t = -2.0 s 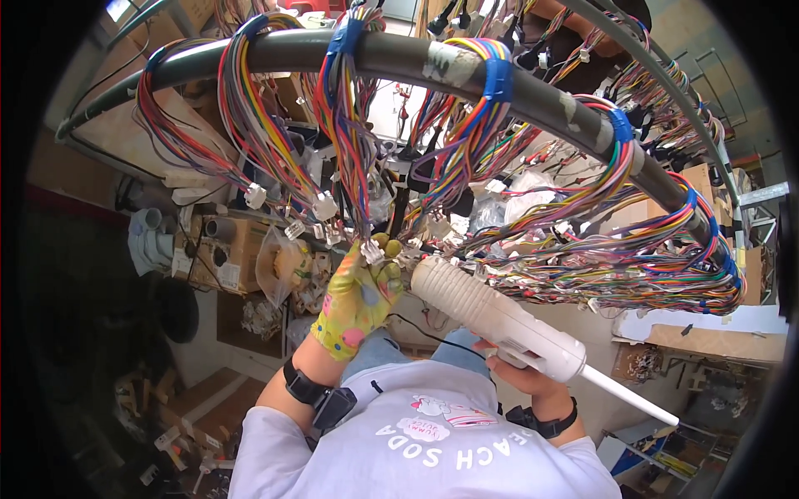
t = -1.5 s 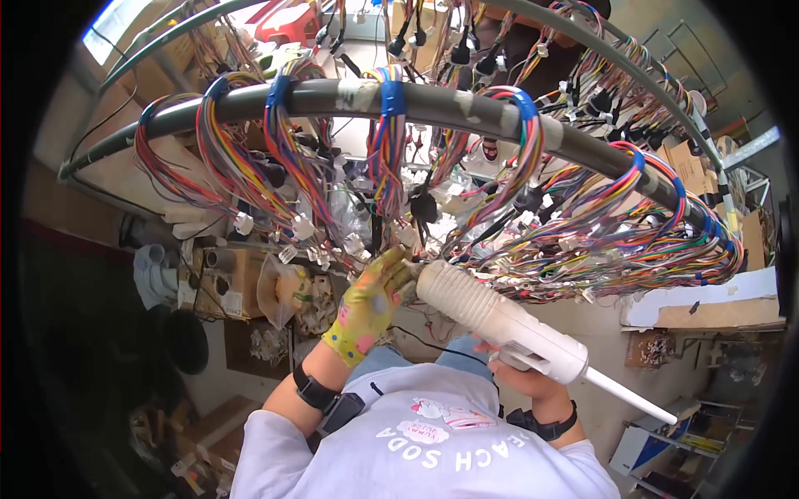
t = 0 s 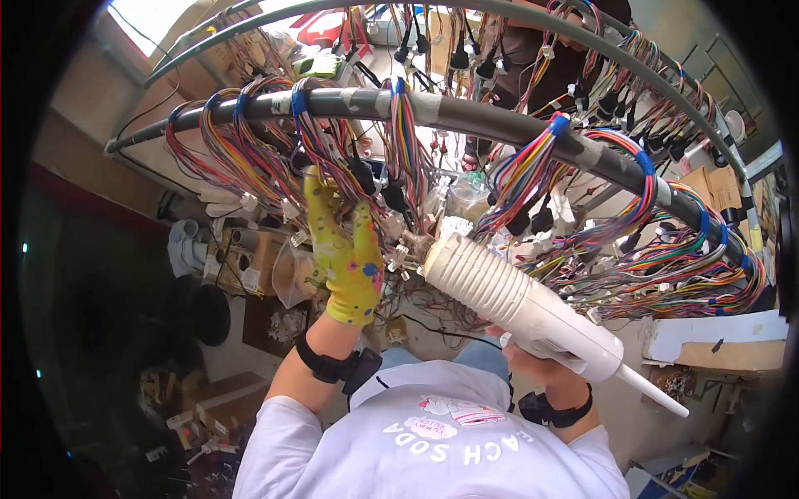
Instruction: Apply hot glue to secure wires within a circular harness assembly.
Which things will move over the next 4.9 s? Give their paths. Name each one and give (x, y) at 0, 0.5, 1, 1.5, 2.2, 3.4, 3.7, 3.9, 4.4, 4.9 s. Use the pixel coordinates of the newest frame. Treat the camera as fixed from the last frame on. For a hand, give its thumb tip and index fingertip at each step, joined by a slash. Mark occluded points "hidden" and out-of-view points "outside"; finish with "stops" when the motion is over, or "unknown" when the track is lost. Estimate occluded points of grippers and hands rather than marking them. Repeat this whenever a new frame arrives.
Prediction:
white hot glue gun: (527, 309) (525, 290) (522, 287) (516, 289) (523, 294) (466, 320) (453, 315) (455, 309) (448, 305) (448, 308)
multicolored wire harness with blue tape: (322, 152) (314, 170) (307, 168) (313, 173) (335, 174) (366, 161) (360, 169) (366, 167) (362, 168) (373, 165)
left hand: (366, 211)/(315, 176) (353, 217)/(350, 212) (341, 227)/(329, 204) (344, 238)/(341, 213) (382, 285)/(383, 262) (376, 258)/(371, 243) (372, 265)/(369, 251) (375, 266)/(370, 251) (370, 264)/(367, 248) (374, 264)/(381, 245)
right hand: (543, 341)/(515, 302) (503, 346)/(494, 298) (499, 338)/(492, 298) (494, 341)/(487, 298) (485, 346)/(486, 300) (450, 362)/(452, 327) (435, 362)/(435, 315) (435, 358)/(432, 314) (432, 354)/(431, 306) (430, 362)/(436, 309)

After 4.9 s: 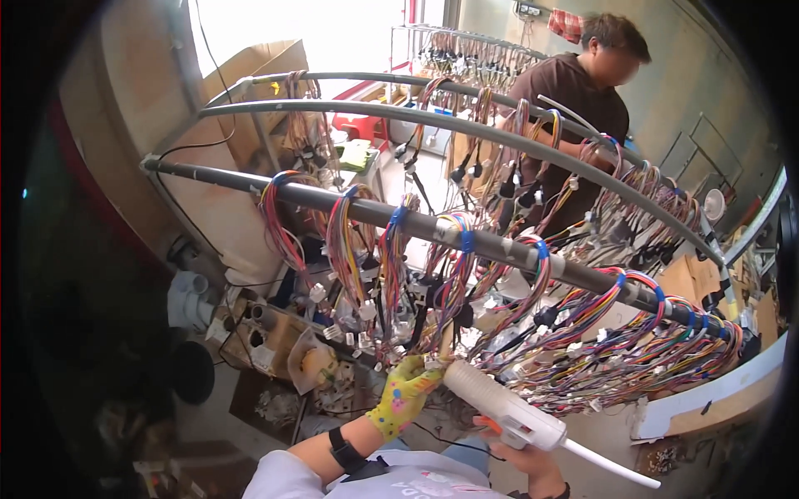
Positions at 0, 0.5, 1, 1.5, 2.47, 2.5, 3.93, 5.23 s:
white hot glue gun: (506, 407) (497, 419) (495, 424) (493, 427) (495, 424) (494, 424) (495, 427) (502, 419)
multicolored wire harness with blue tape: (456, 289) (433, 292) (447, 283) (449, 284) (451, 282) (451, 282) (457, 284) (458, 283)
left hand: (437, 371)/(439, 356) (430, 374)/(429, 360) (429, 371)/(422, 355) stops
right hand: (490, 450)/(495, 408) (487, 456)/(491, 422) (487, 448)/(492, 420) (482, 447)/(484, 423) (479, 452)/(486, 424) (479, 451)/(486, 424) (479, 455)/(483, 426) (491, 444)/(488, 421)

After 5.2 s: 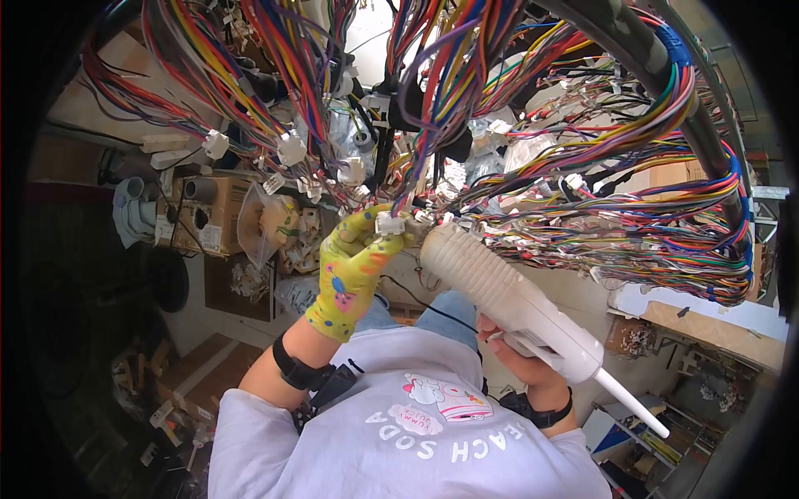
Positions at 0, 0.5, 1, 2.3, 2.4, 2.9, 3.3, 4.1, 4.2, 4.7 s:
multicolored wire harness with blue tape: (447, 87) (423, 85) (433, 84) (423, 85) (417, 85) (415, 84) (415, 82) (427, 80) stops
left hand: (395, 240)/(387, 207) (377, 235)/(386, 203) (373, 231)/(374, 200) (370, 228)/(402, 209) (369, 229)/(402, 212) (363, 233)/(397, 213) stops
right hand: (498, 342)/(493, 307) (496, 337)/(488, 304) (482, 342)/(484, 309) stops

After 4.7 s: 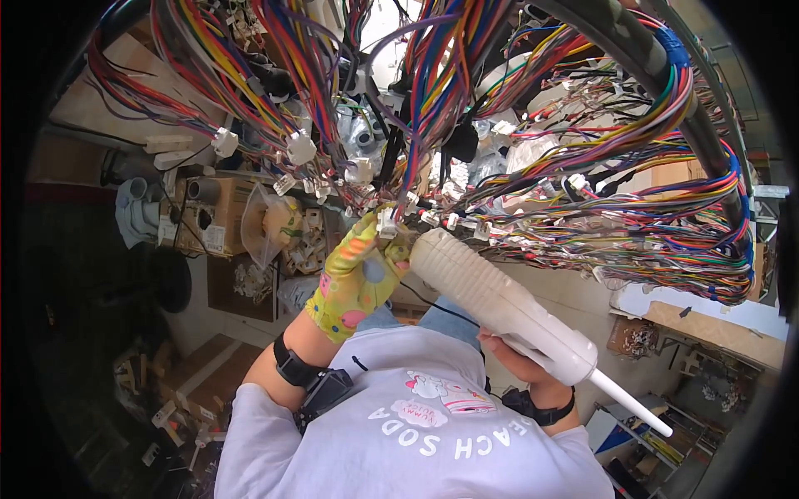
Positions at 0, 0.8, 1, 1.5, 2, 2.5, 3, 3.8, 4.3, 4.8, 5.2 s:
white hot glue gun: (506, 307) (508, 305) (510, 303) (508, 300) (511, 297) (515, 299) (519, 301) (521, 313) (594, 321) (622, 322) (602, 323)
multicolored wire harness with blue tape: (438, 81) (425, 82) (425, 81) (430, 79) (427, 79) (431, 81) (427, 83) (442, 71) (444, 61) stops
multicolored wire harness with blue tape: (614, 137) (614, 137) (614, 137) (614, 137) (614, 137) (614, 137) (614, 137) (614, 137) (571, 114) (471, 84) (466, 93)
left hand: (371, 233)/(390, 208) (368, 229)/(400, 215) (368, 231)/(399, 215) (367, 231)/(400, 216) (363, 232)/(400, 219) (366, 232)/(407, 222) (366, 233)/(398, 221) (381, 216)/(398, 194) (508, 276)/(521, 248) (516, 157)/(500, 145) (508, 226)/(507, 199)
right hand: (487, 344)/(491, 310) (486, 342)/(491, 309) (487, 341)/(492, 309) (488, 339)/(494, 307) (489, 338)/(494, 307) (492, 341)/(496, 307) (493, 343)/(496, 311) (505, 357)/(508, 315) (560, 364)/(570, 315) (595, 360)/(599, 314) (580, 364)/(589, 319)

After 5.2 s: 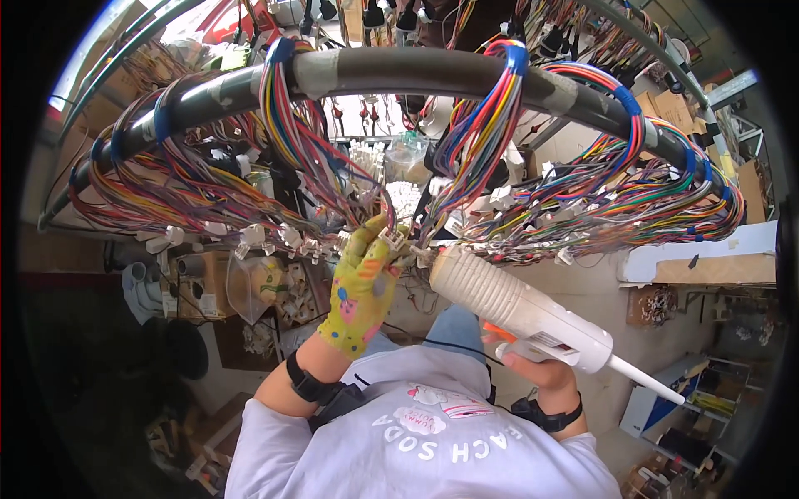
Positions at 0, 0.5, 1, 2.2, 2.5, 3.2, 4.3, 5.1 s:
white hot glue gun: (524, 311) (485, 313) (480, 314) (480, 308) (481, 308) (482, 307) (476, 309) (477, 313)
multicolored wire harness with blue tape: (306, 147) (321, 136) (324, 133) stops
left hand: (379, 243)/(380, 219) (379, 257)/(368, 237) (385, 258)/(366, 235) (377, 256)/(361, 234) (375, 258)/(361, 234) (367, 263)/(359, 236) (347, 252)/(383, 234) (345, 251)/(378, 240)
right hand: (507, 359)/(507, 309) (473, 356)/(479, 318) (470, 357)/(471, 312) (462, 347)/(461, 320) (465, 347)/(461, 320) (467, 343)/(464, 317) (466, 348)/(463, 312) (459, 350)/(457, 324)

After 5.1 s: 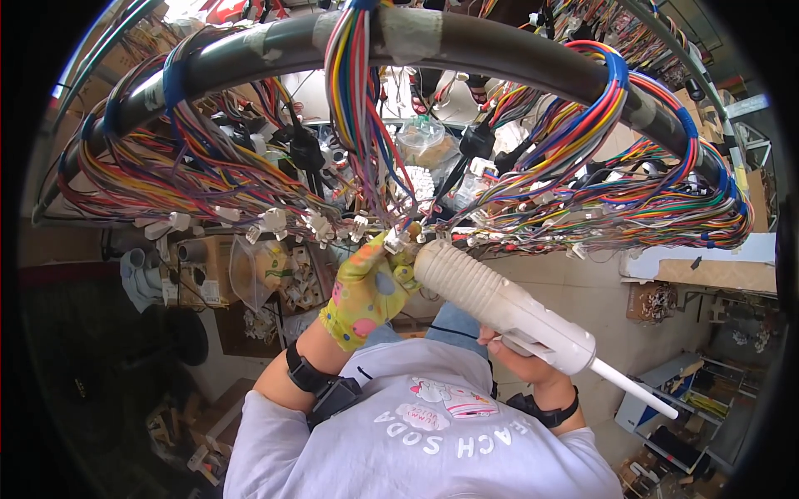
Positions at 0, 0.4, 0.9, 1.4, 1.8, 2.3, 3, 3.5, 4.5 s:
white hot glue gun: (507, 308) (505, 309) (508, 306) (512, 304) (504, 315) (521, 316) (516, 306) (517, 307) (511, 313)
multicolored wire harness with blue tape: (358, 112) (356, 111) (351, 111) (353, 112) (445, 130) (347, 122) (372, 115) stops
left hand: (373, 242)/(409, 230) (376, 240)/(408, 230) (368, 242)/(407, 231) (372, 244)/(411, 229) (370, 249)/(391, 218) (400, 243)/(410, 212) (398, 243)/(401, 214) stops
right hand: (487, 346)/(487, 319) (494, 346)/(491, 315) (490, 346)/(491, 318) (493, 343)/(493, 317) (504, 352)/(500, 318) (509, 358)/(513, 321) (500, 347)/(505, 308) (501, 347)/(504, 311) (505, 352)/(500, 315)

